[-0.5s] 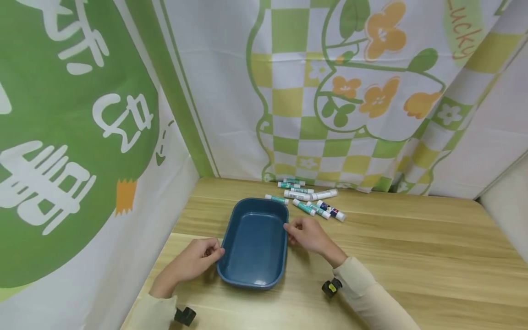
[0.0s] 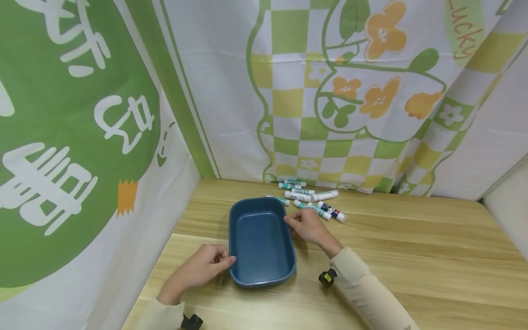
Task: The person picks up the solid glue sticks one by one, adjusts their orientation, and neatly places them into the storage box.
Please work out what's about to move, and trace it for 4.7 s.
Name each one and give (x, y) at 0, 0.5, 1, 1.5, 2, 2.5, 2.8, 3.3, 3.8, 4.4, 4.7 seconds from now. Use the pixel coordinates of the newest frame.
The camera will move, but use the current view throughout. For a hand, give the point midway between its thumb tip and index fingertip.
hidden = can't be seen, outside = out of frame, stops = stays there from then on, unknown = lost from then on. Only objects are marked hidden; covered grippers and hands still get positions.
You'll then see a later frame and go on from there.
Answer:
green and white glue stick: (302, 205) (302, 205) (302, 205) (305, 208) (305, 209) (297, 202) (281, 211) (263, 240) (258, 262) (261, 263) (262, 264)
left hand: (224, 262) (226, 256) (234, 248) (239, 253) (239, 254) unknown
right hand: (278, 221) (286, 215) (302, 213) (304, 215) (304, 215) (296, 207) (282, 215) (265, 241) (260, 261) (264, 261) (264, 247)

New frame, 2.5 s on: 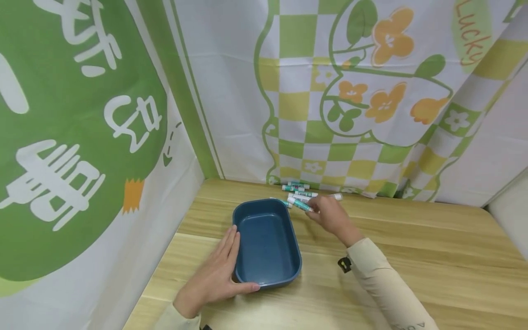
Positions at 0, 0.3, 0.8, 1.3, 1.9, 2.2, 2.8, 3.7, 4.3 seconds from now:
green and white glue stick: (300, 204) (285, 213) (266, 241) (260, 263) (264, 265) stops
right hand: (299, 210) (286, 217) (269, 243) (263, 262) (266, 262) (266, 249) (281, 212) (285, 206) (283, 207)

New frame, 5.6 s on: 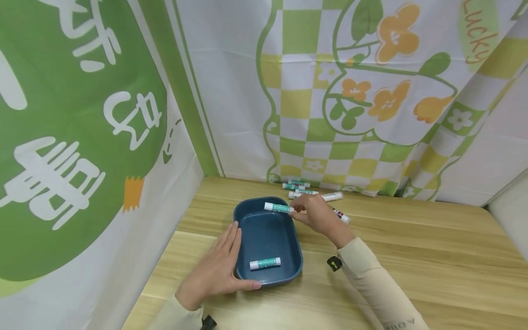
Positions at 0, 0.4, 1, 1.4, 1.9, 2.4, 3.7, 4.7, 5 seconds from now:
green and white glue stick: (279, 208) (265, 232) (261, 252) (263, 254) (264, 257) stops
green and white glue stick: (323, 213) (323, 213) (323, 213) (323, 213) (323, 213) hidden (322, 213) (302, 204) (286, 211)
right hand: (281, 211) (270, 232) (266, 249) (267, 251) (267, 251) (281, 224) (322, 219) (298, 214) (283, 220)

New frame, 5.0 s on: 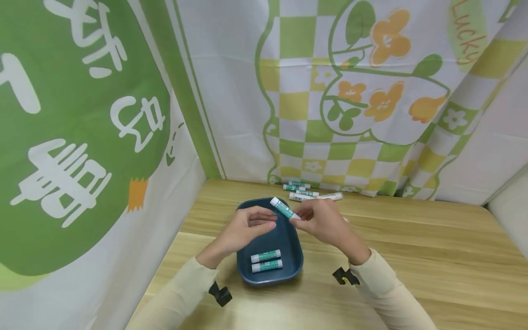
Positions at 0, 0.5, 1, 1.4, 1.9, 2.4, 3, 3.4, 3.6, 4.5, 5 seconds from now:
green and white glue stick: (285, 210) (275, 213) (275, 219) (278, 225) (272, 231) (265, 243) (264, 249) stops
left hand: (268, 218) (271, 215) (266, 220) (265, 225) (252, 231) unknown
right hand: (283, 219) (274, 221) (268, 218) (272, 226) (274, 230) (264, 239) (266, 246) (269, 249) (268, 250) (298, 218) (328, 214)

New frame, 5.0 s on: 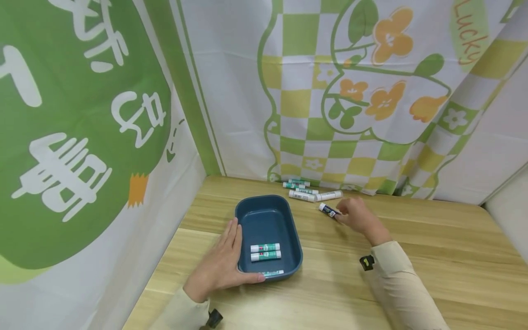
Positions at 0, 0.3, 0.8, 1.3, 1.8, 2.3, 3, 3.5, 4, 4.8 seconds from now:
dark blue glue stick: (332, 213) (333, 212) (332, 213) (323, 207) (301, 204) (279, 208) (273, 215) (275, 231) (271, 231) (265, 238)
right hand: (327, 212) (330, 216) (328, 221) (318, 214) (297, 212) (278, 218) (280, 214) (275, 230) (274, 229) (266, 232)

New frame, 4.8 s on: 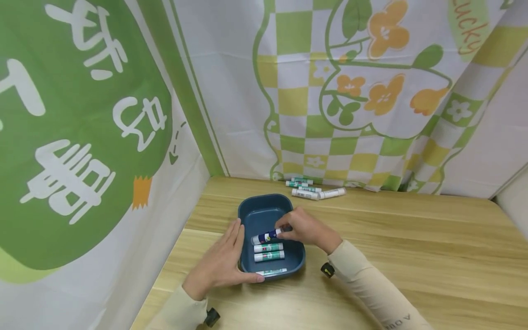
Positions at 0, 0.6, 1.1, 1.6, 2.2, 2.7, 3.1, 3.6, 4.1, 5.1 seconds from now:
dark blue glue stick: (267, 237) (267, 247) stops
white glue stick: (305, 194) (305, 194) (305, 194) (305, 194) (305, 194) (304, 194) (303, 195) (303, 194) (300, 192) (288, 206)
right hand: (268, 231) (270, 243) (271, 234) (287, 208) (305, 199) (307, 199) (305, 198) (305, 198) (303, 197) (293, 209)

